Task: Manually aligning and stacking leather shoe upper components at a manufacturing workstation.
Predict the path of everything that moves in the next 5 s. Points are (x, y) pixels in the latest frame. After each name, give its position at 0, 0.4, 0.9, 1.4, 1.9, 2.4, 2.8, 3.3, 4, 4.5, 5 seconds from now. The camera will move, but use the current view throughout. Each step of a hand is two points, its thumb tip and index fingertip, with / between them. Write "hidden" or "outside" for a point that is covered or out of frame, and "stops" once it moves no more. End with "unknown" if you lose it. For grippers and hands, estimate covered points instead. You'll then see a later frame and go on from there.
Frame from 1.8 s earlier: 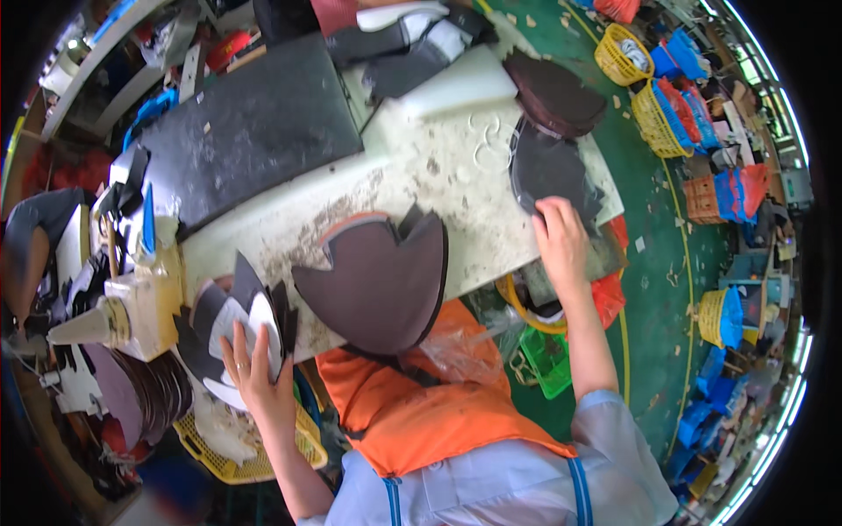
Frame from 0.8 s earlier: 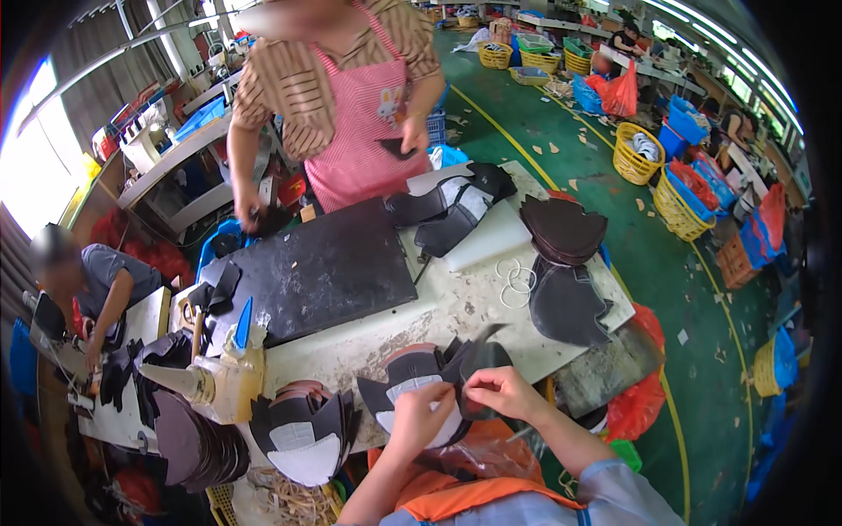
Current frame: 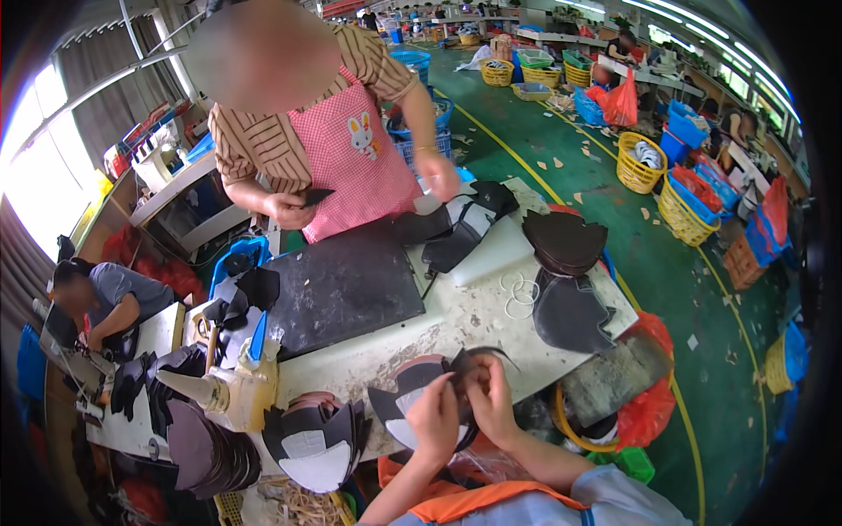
dark brown lining piece: (474, 375) (418, 387) (463, 406) (460, 405) (423, 409) (423, 406) (426, 399) (426, 399) hidden hidden hidden
black and white shoe upper: (311, 446) (311, 446) (311, 446) (311, 446) (311, 446) (311, 446) (311, 446) (310, 447) (428, 396) (432, 402) (432, 402)
dark brown lining piece: (571, 313) (571, 313) (571, 313) (571, 313) (571, 313) (571, 313) (571, 313) (571, 313) (570, 305) (515, 390) (501, 390)
left hand: (446, 385)/(445, 375) (388, 368)/(397, 364) (422, 436)/(435, 433) (424, 417)/(437, 404) (386, 411)/(378, 417) (390, 406)/(381, 408) (445, 427)/(434, 388) (347, 480)/(328, 445) (471, 443)/(458, 410) (485, 412)/(480, 386) (474, 393)/(478, 384)
right hand: (464, 380)/(463, 374) (556, 346)/(557, 331) (521, 376)/(480, 369) (504, 387)/(488, 377) (471, 404)/(476, 399) (467, 396)/(483, 396) (504, 358)/(514, 347) (526, 409)/(523, 397) (559, 329)/(560, 326) (495, 387)/(494, 385) (485, 399)/(483, 401)

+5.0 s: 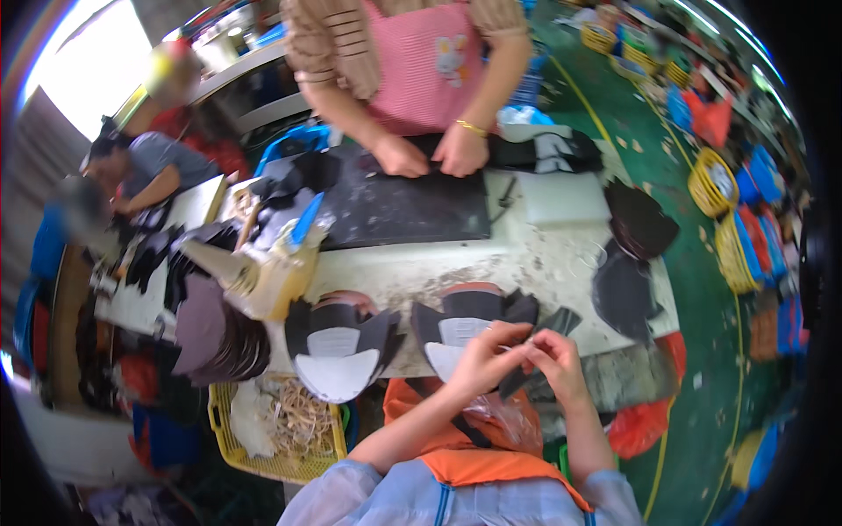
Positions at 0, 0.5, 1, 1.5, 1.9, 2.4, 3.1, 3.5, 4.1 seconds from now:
dark brown lining piece: (542, 345) (512, 342) (462, 316) (503, 373) (504, 363) (468, 343) (479, 347) (470, 341) (470, 341)
left hand: (518, 339)/(523, 331) (482, 315)/(489, 310) (421, 287)/(431, 290) (504, 436)/(504, 415) (438, 350)/(449, 344) (426, 319)/(412, 323) (489, 371)/(483, 321) (475, 374)/(451, 330) (488, 364)/(456, 316)
right hand: (527, 350)/(524, 351) (518, 347)/(528, 357) (595, 313)/(593, 309) (559, 343)/(512, 349) (556, 360)/(533, 340) (503, 344)/(514, 344) (522, 322)/(528, 326) (501, 325)/(499, 306) (539, 290)/(547, 258)

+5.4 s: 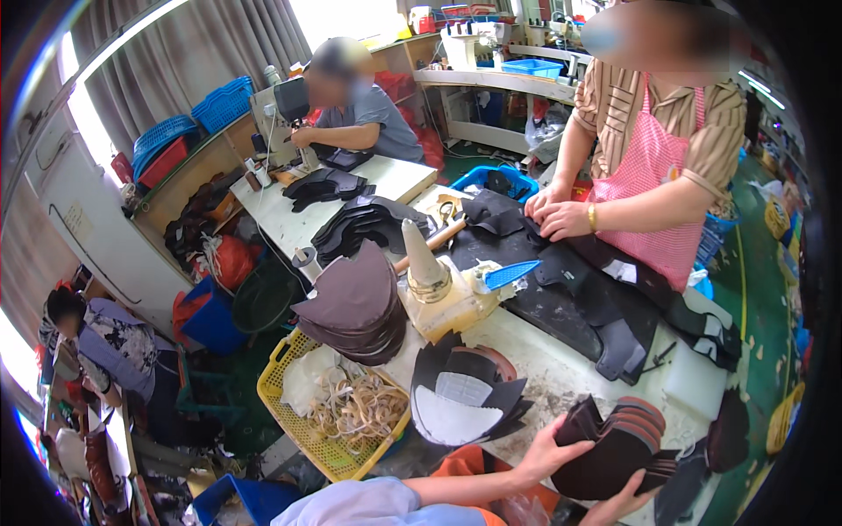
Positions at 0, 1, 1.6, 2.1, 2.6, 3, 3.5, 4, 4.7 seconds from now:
stack of brown and black shoe uppers: (612, 450) (617, 450) (592, 439) (741, 429) (734, 429) stops
dark brown lining piece: (605, 463) (605, 463) (592, 449) hidden hidden hidden hidden hidden hidden
left hand: (590, 441)/(583, 414) (574, 422)/(581, 388) (557, 412)/(566, 404) (566, 467)/(578, 452) (581, 469)/(584, 457) stops
right hand: (636, 465)/(656, 457) (648, 482)/(668, 477) (598, 472)/(626, 461) (753, 449)/(749, 447) unknown

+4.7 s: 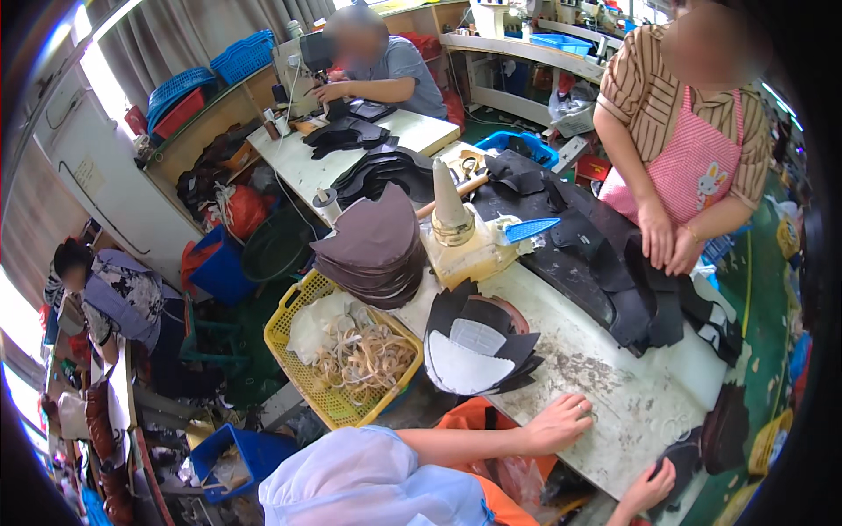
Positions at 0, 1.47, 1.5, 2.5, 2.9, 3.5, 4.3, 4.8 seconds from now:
black and white shoe upper: (475, 342) (475, 342) (475, 342) (475, 342) (475, 342) (524, 327) (580, 421) (576, 418)
left hand: (580, 434)/(585, 424) (579, 434)/(585, 424) (579, 434)/(585, 424) (229, 471)/(280, 481) (451, 399)/(488, 352) (497, 383)/(519, 371) (537, 461)/(565, 454) (536, 466)/(556, 457)
right hand: (658, 468)/(669, 461) (667, 470)/(671, 468) (667, 470)/(671, 469) (661, 471)/(664, 469) (667, 476)/(667, 476) (647, 485)/(672, 471) (661, 491)/(664, 492) (665, 472)/(668, 472)

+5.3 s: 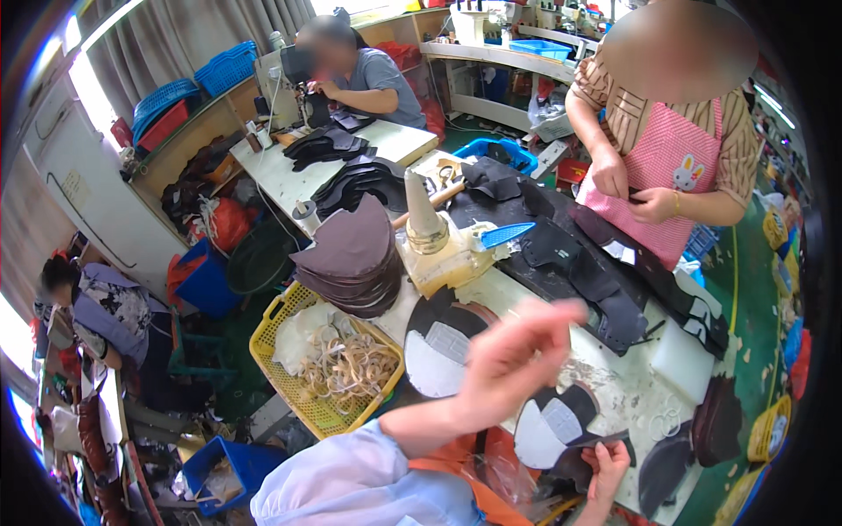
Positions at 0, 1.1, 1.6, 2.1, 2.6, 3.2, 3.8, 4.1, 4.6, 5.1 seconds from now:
dark brown lining piece: (588, 460) (597, 453) (579, 449) (593, 438) (581, 404) (571, 457) (554, 425) (561, 424) stops
left hand: (562, 368)/(574, 323) (586, 439)/(589, 432) (575, 431)/(584, 423) (582, 444)/(586, 439) (560, 424)/(568, 422) (544, 421)/(553, 419) (539, 388)/(534, 386) (548, 415)/(560, 411) (531, 448)/(560, 406) (524, 463)/(559, 444)
right hand: (600, 444)/(603, 444) (589, 447)/(586, 452) (585, 437)/(578, 452) (608, 451)/(611, 442) (516, 504)/(518, 473) (595, 480)/(591, 459) (570, 448)/(574, 452) (572, 450)/(587, 449) (616, 439)/(628, 431) (637, 424)/(660, 405)

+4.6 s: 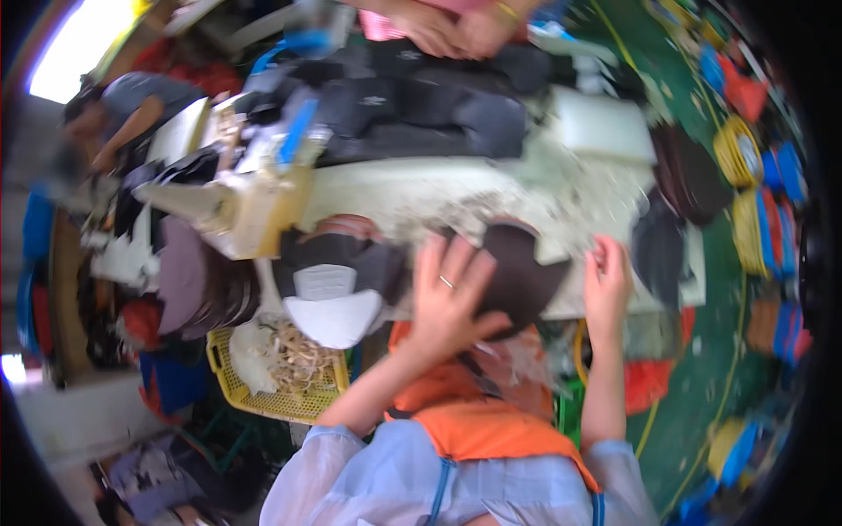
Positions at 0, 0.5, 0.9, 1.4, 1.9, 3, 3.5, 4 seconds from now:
black and white shoe upper: (328, 285) (328, 285) (341, 282) (399, 205) (504, 277) (486, 265) stops
dark brown lining piece: (659, 250) (659, 250) (659, 250) (660, 251) (665, 264) (543, 296) (523, 301) (509, 293)
left hand: (497, 321)/(492, 264) (503, 338)/(522, 304) (348, 342)/(350, 297) (401, 306)/(424, 281) (502, 343)/(520, 314) (541, 271)/(546, 263) (528, 252)/(537, 252) (488, 233)/(497, 231)
right hand: (586, 259)/(595, 243) (602, 226)/(614, 194) (653, 269)/(660, 254) (670, 263)/(670, 258) (659, 275)/(661, 268) (561, 282)/(564, 298) (563, 273)/(565, 261) (646, 298)/(651, 287)

